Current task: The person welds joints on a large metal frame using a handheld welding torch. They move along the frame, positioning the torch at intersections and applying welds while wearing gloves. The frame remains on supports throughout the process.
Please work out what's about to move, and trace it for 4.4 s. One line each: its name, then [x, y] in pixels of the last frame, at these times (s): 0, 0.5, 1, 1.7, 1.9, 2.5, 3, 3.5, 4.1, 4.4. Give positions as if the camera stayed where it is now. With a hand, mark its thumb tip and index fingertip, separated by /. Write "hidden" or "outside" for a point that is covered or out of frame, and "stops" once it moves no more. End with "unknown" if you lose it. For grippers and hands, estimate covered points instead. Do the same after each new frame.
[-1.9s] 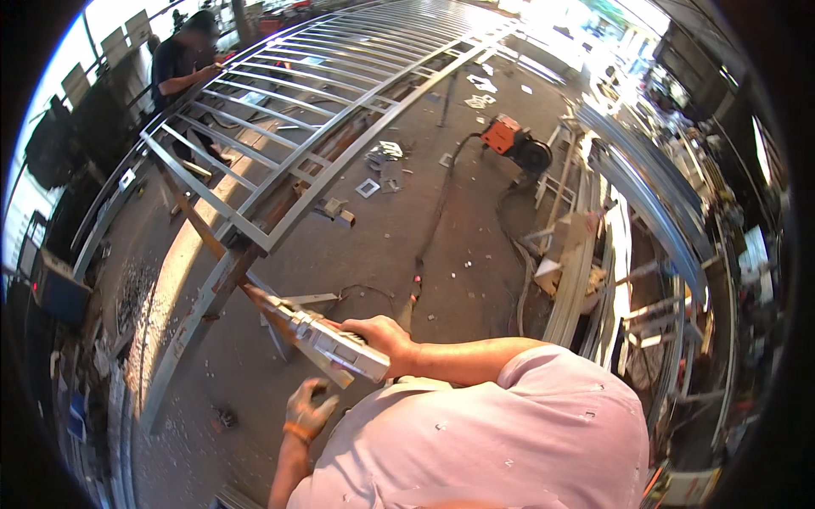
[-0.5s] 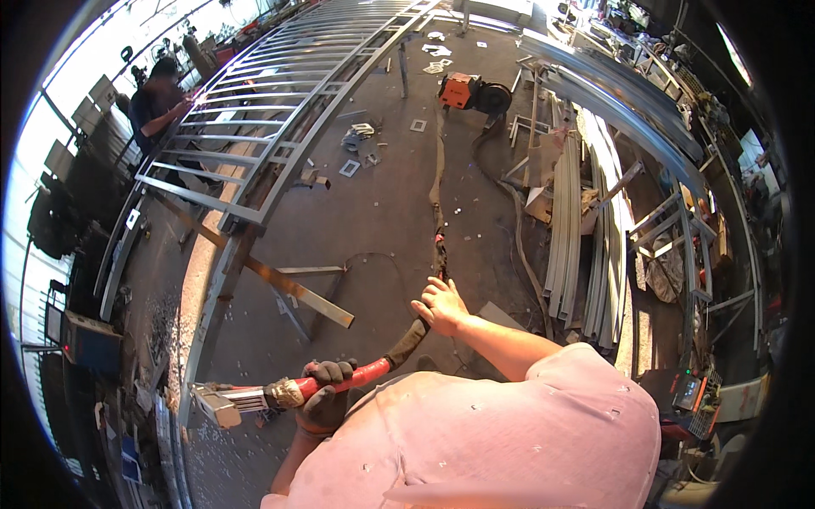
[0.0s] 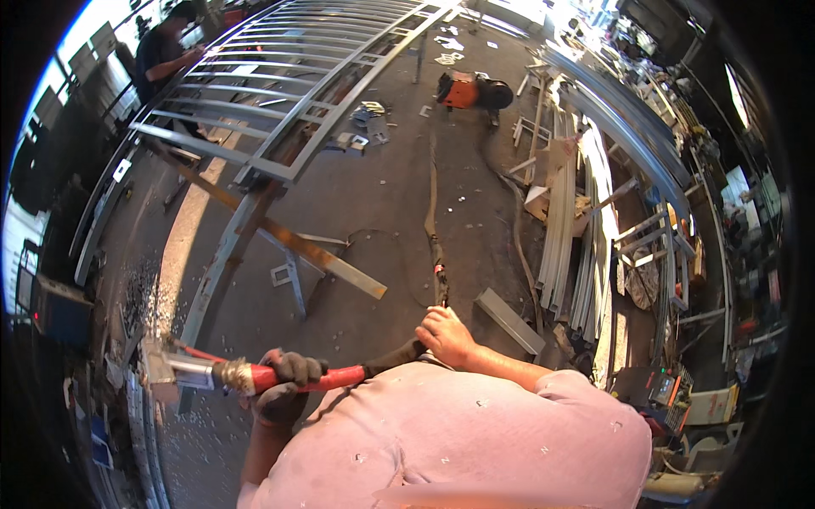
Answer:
silver handheld welding torch with cable: [197, 373] [265, 273] [307, 192] [309, 173] [300, 170] [296, 173] [295, 175] stops
left hand: [289, 391]/[283, 375] [339, 293]/[336, 276] [370, 251]/[377, 241] [276, 223]/[267, 216] [269, 220]/[249, 206] [282, 223]/[250, 201] stops
right hand: [415, 333]/[422, 331] [418, 267]/[422, 276] [297, 204]/[296, 179] [304, 189]/[306, 181] [295, 184]/[299, 177] stops

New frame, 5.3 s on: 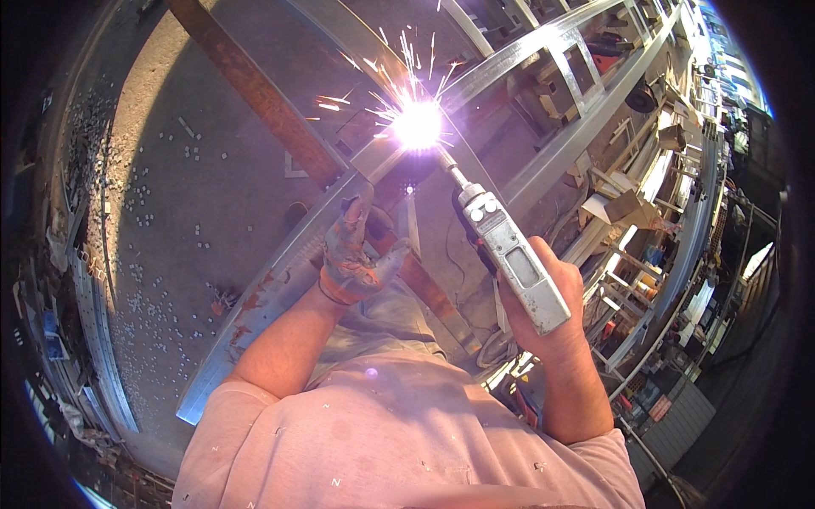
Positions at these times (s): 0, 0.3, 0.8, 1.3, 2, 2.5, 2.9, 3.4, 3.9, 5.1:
silver handheld welding torch with cable: [512, 256] [514, 257] [518, 262] [521, 265] [532, 273] [512, 239] [513, 238] [514, 239] [514, 238] [533, 246]
left hand: [402, 244]/[368, 182] [404, 245]/[367, 180] [402, 246]/[369, 184] [403, 250]/[372, 189] [404, 258]/[375, 190] [404, 261]/[376, 193] [404, 259]/[376, 197] [401, 250]/[373, 185] [404, 252]/[374, 186] [402, 244]/[368, 185]
right hand: [507, 274]/[521, 269] [508, 276]/[521, 271] [511, 282]/[520, 270] [504, 295]/[520, 272] [515, 300]/[524, 272] [503, 275]/[512, 249] [504, 275]/[514, 248] [514, 260]/[526, 252] [515, 259]/[525, 252] [514, 273]/[518, 255]

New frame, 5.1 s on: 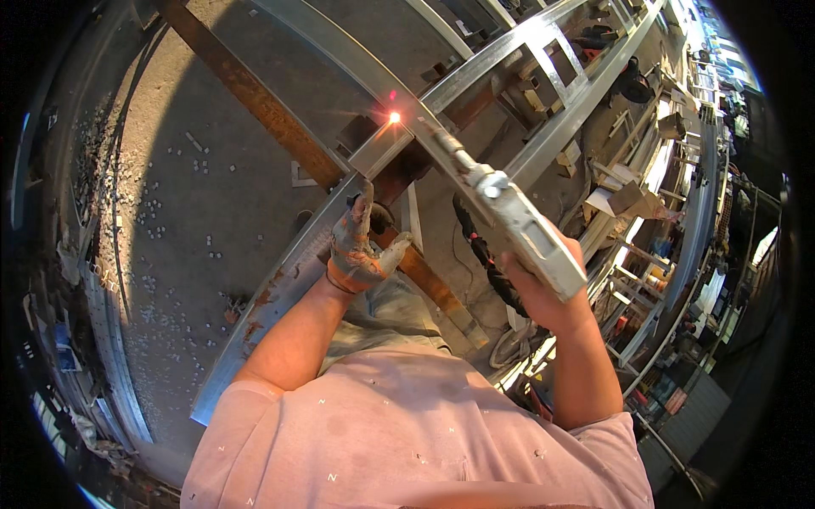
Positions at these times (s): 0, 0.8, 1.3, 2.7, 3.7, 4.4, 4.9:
silver handheld welding torch with cable: [525, 233] [546, 317] [549, 304] [548, 331] [584, 342] [552, 323] [559, 311]
left hand: [403, 241]/[368, 186] [376, 215]/[342, 167] [351, 321]/[342, 292] [367, 362]/[350, 343] [414, 360]/[412, 333] [442, 234]/[439, 178] [438, 244]/[436, 195]
right hand: [509, 260]/[512, 243] [525, 328]/[530, 315] [529, 320]/[537, 305] [529, 339]/[534, 337] [560, 346]/[564, 338] [527, 331]/[534, 320] [536, 319]/[541, 306]

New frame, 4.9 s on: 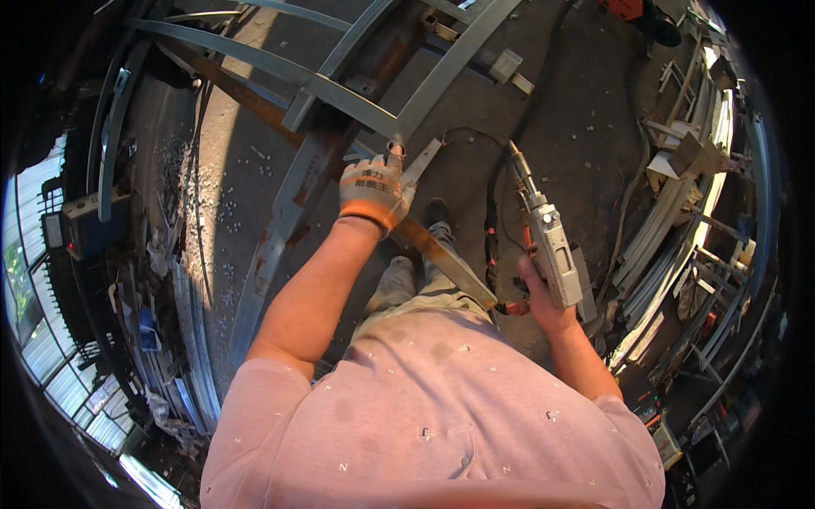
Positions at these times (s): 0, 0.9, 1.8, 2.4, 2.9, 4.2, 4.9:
silver handheld welding torch with cable: [553, 252] [622, 282] [456, 207] [458, 203] [433, 216] [386, 238] [385, 244]
left hand: [408, 189]/[395, 145] [488, 329]/[501, 279] [446, 344]/[436, 331] [450, 346]/[443, 327] [436, 353]/[433, 341] [422, 374]/[422, 360] [431, 377]/[429, 364]
right hand: [520, 261]/[528, 247] [554, 282]/[559, 263] [423, 252]/[427, 230] [425, 247]/[426, 225] [410, 258]/[406, 231] [395, 264]/[393, 241] [399, 270]/[396, 247]

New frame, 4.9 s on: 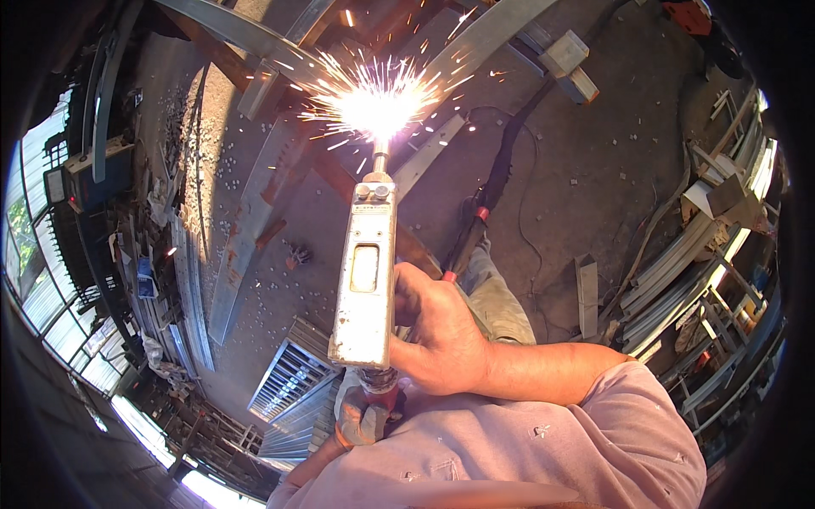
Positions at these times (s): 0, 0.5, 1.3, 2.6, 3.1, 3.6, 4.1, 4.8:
silver handheld welding torch with cable: [365, 267] [362, 270] [363, 279] [364, 286] [374, 338] [444, 270] [482, 262] [496, 259]
left hand: [398, 413]/[401, 394] [399, 414]/[401, 393] [401, 415]/[403, 394] [405, 421]/[405, 399] [415, 418]/[412, 395] [429, 412]/[424, 388] [455, 411]/[440, 379] [464, 413]/[449, 383]
right hand: [363, 334]/[367, 297] [361, 336]/[371, 303] [363, 344]/[371, 308] [367, 352]/[374, 312] [375, 388]/[378, 337] [416, 343]/[403, 299] [453, 336]/[428, 294] [463, 335]/[435, 295]

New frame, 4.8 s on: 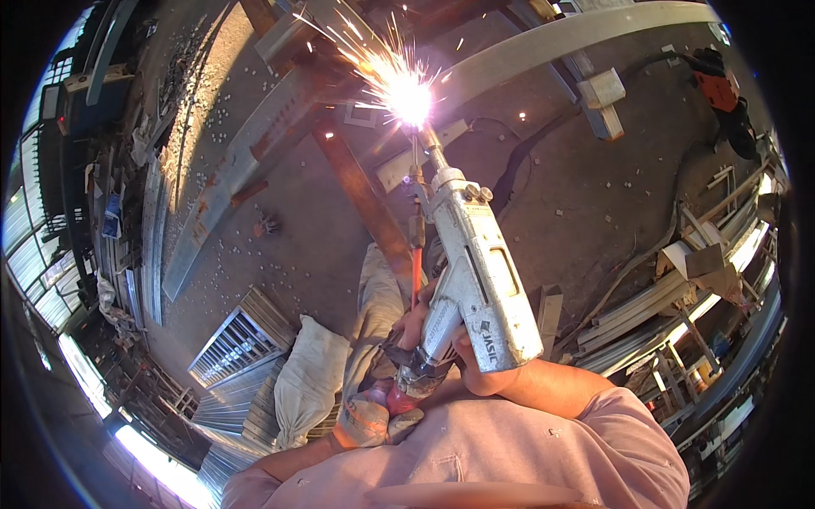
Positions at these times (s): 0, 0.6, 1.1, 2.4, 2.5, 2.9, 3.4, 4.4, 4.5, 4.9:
silver handheld welding torch with cable: [481, 270] [479, 274] [476, 276] [467, 278] [464, 277] [462, 298] [472, 294] [465, 268] [469, 265] [465, 254]
left hand: [415, 420]/[404, 386] [413, 421]/[402, 388] [414, 421]/[402, 389] [410, 418]/[399, 387] [407, 416]/[397, 388] [391, 413]/[387, 394] [404, 423]/[391, 394] [411, 414]/[391, 379] [411, 411]/[392, 380] [414, 405]/[402, 390]
right hand: [443, 342]/[417, 294] [454, 345]/[414, 299] [438, 353]/[416, 308] [423, 351]/[410, 316] [427, 349]/[406, 311] [424, 355]/[400, 328] [445, 363]/[413, 312] [448, 330]/[405, 296] [437, 336]/[412, 295] [435, 323]/[413, 291]

